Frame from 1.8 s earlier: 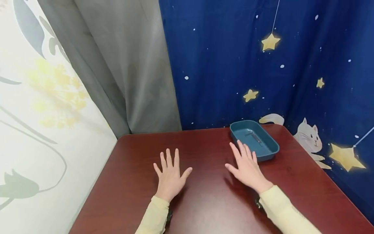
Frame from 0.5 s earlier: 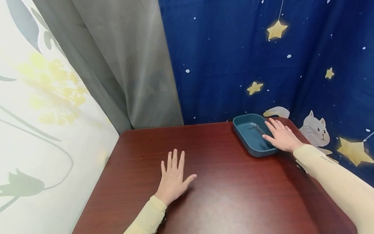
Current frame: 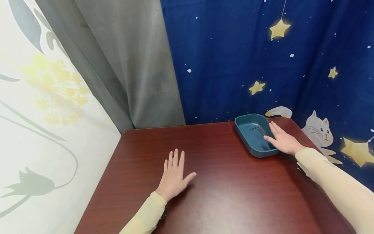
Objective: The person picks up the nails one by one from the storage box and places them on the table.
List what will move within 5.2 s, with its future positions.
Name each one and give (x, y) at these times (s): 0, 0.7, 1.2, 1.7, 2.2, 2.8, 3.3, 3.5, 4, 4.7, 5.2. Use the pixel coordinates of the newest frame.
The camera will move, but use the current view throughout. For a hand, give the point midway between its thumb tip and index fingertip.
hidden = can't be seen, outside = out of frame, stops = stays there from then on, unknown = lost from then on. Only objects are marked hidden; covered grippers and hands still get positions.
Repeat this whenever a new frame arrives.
teal plastic storage box: (258, 135) (251, 138) (240, 141) (226, 146) (218, 150) (210, 153) (206, 157) (205, 159) stops
right hand: (265, 130) (257, 133) (246, 136) (231, 142) (224, 147) (217, 151) (212, 156) (212, 159) (211, 162) (212, 152) (210, 149)

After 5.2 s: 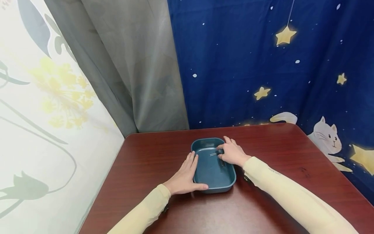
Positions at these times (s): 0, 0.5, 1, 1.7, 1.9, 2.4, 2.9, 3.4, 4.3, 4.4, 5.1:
thin metal nail: (214, 153) (214, 153) (215, 154) (216, 154) (217, 154) (218, 154) (219, 154) (225, 153) (243, 155) (244, 156) (252, 162)
right hand: (214, 153) (214, 153) (216, 155) (216, 156) (217, 156) (217, 155) (220, 156) (226, 156) (246, 159) (247, 160) (254, 166)

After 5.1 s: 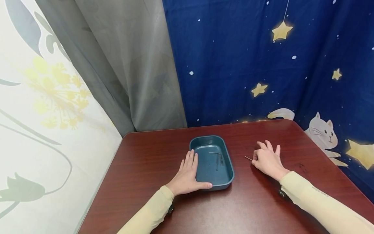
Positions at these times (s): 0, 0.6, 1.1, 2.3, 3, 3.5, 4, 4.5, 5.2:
right hand: (252, 163) (253, 163) (253, 164) (251, 157) (241, 152) (229, 148) (218, 148) (215, 150) (215, 154)

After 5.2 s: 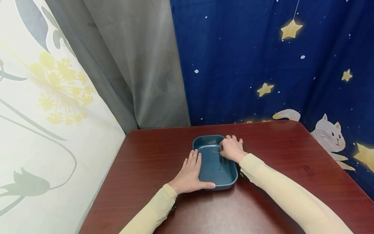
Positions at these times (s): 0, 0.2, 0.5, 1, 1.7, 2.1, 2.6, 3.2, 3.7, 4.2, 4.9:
thin metal nail: (217, 152) (217, 152) (217, 152) (218, 151) (217, 150) (216, 149) (216, 149) (220, 150) (226, 149) (235, 149) (245, 149)
right hand: (219, 154) (219, 154) (219, 154) (218, 154) (217, 154) (217, 153) (219, 153) (223, 154) (230, 153) (238, 153) (249, 154)

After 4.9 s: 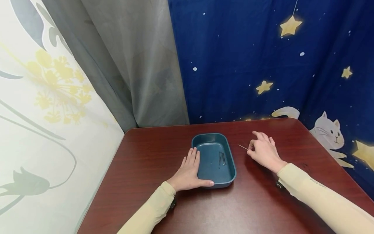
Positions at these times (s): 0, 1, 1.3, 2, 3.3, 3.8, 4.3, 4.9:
thin metal nail: (244, 148) (253, 153) (255, 155) (256, 156) hidden hidden (258, 156) (258, 156)
right hand: (248, 152) (257, 159) (258, 160) (260, 161) (236, 145) (222, 149) (218, 152) (217, 153)

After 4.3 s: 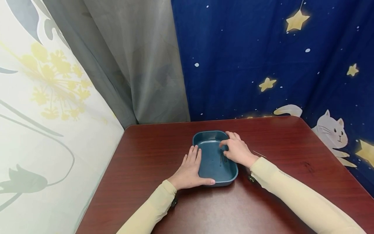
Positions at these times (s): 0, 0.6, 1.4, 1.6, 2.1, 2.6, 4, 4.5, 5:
thin metal nail: hidden hidden hidden hidden hidden (219, 151) (224, 150) (232, 150) (242, 150)
right hand: (219, 150) (219, 151) (218, 151) (218, 150) (219, 153) (218, 154) (228, 155) (237, 154) (247, 154)

